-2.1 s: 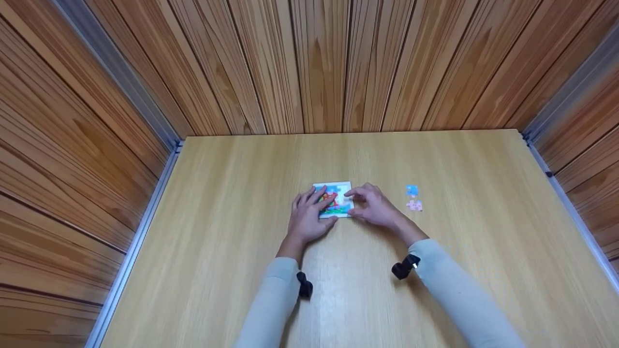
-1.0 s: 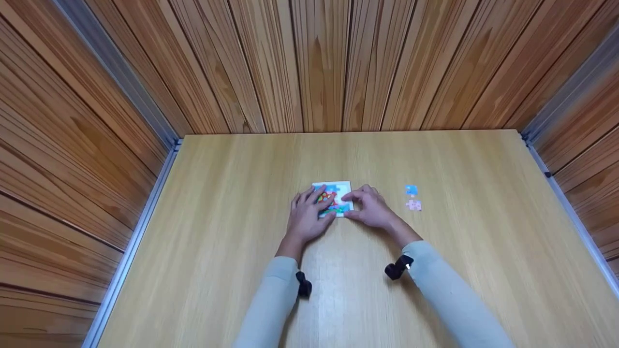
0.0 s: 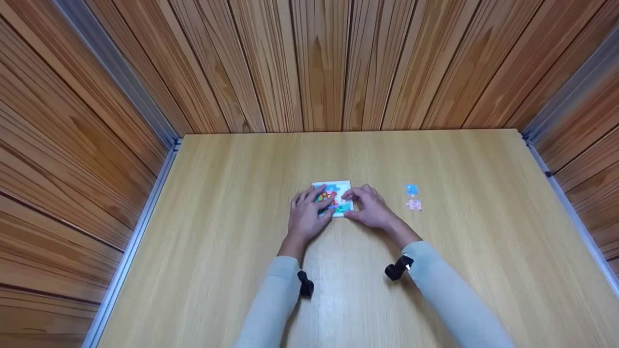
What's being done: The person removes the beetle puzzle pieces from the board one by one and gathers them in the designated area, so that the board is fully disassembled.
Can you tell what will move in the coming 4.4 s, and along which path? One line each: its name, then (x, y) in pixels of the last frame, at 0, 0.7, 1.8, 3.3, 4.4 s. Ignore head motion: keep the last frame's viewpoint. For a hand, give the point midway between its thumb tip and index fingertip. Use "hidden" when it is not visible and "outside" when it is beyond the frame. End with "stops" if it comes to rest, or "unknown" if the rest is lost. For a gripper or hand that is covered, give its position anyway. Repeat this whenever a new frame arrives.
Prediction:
blue and green puzzle piece: (345, 207) (346, 207) (345, 206) (373, 202) (409, 204)
right hand: (348, 207) (348, 207) (349, 207) (378, 203) (414, 204)

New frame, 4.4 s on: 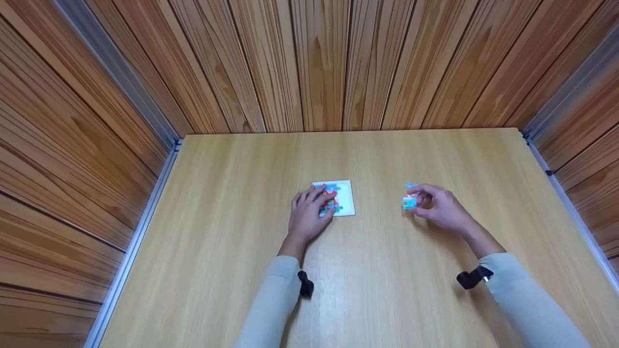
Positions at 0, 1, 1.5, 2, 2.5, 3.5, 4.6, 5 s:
blue and green puzzle piece: (409, 203) (421, 217) stops
right hand: (414, 203) (425, 218) (424, 221) (424, 221) (424, 220) (412, 208) (379, 201) (370, 197)

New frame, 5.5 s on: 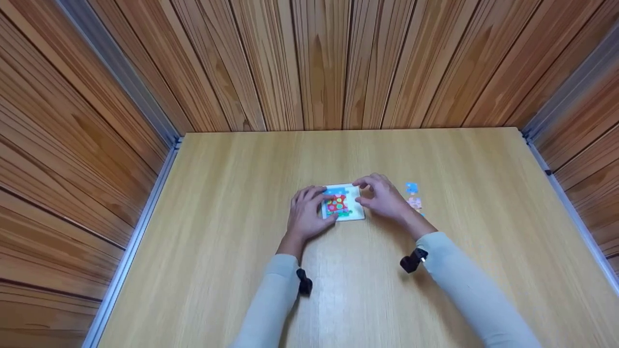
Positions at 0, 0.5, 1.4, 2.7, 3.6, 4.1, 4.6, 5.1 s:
right hand: (360, 193) (352, 195) (344, 198) stops

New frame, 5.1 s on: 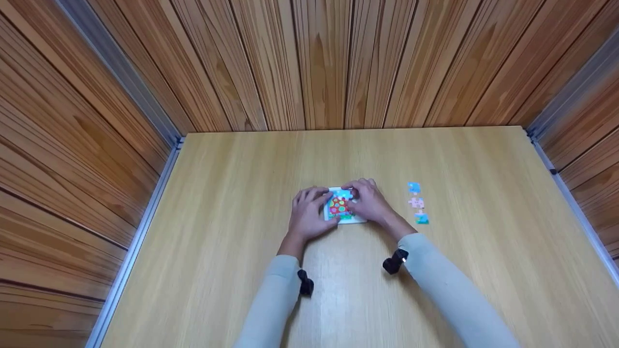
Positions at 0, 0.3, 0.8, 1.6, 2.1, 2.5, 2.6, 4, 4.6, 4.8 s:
light blue puzzle piece with red tip: (343, 194) (344, 193) (345, 190) (356, 185) (366, 183) (375, 177) (378, 174) (399, 179) (397, 185) (397, 185)
right hand: (349, 197) (349, 196) (349, 192) (360, 187) (370, 183) (378, 178) (382, 175) (403, 181) (402, 186) (401, 187)

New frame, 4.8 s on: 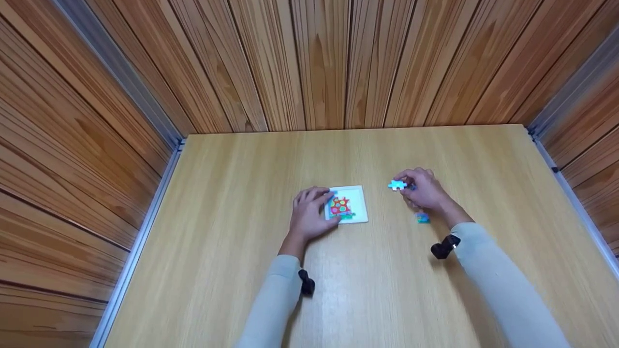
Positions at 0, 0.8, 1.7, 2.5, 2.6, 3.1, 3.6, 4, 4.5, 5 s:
right hand: (402, 186) (401, 186) (401, 187) (395, 185) (392, 185) (379, 190) (367, 192) (359, 194) (351, 198) (348, 199)

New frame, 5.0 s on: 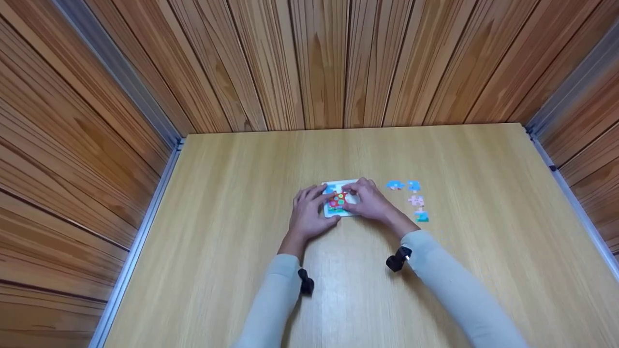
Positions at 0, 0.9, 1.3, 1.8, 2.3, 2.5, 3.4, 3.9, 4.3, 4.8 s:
red spotted puzzle piece: (341, 198) (341, 197) (342, 197) (342, 197) (342, 197) (342, 197) (342, 198) (342, 200) (345, 199) (363, 195)
right hand: (347, 198) (347, 199) (348, 198) (349, 197) (348, 196) (348, 196) (350, 202) (349, 204) (353, 203) (369, 197)

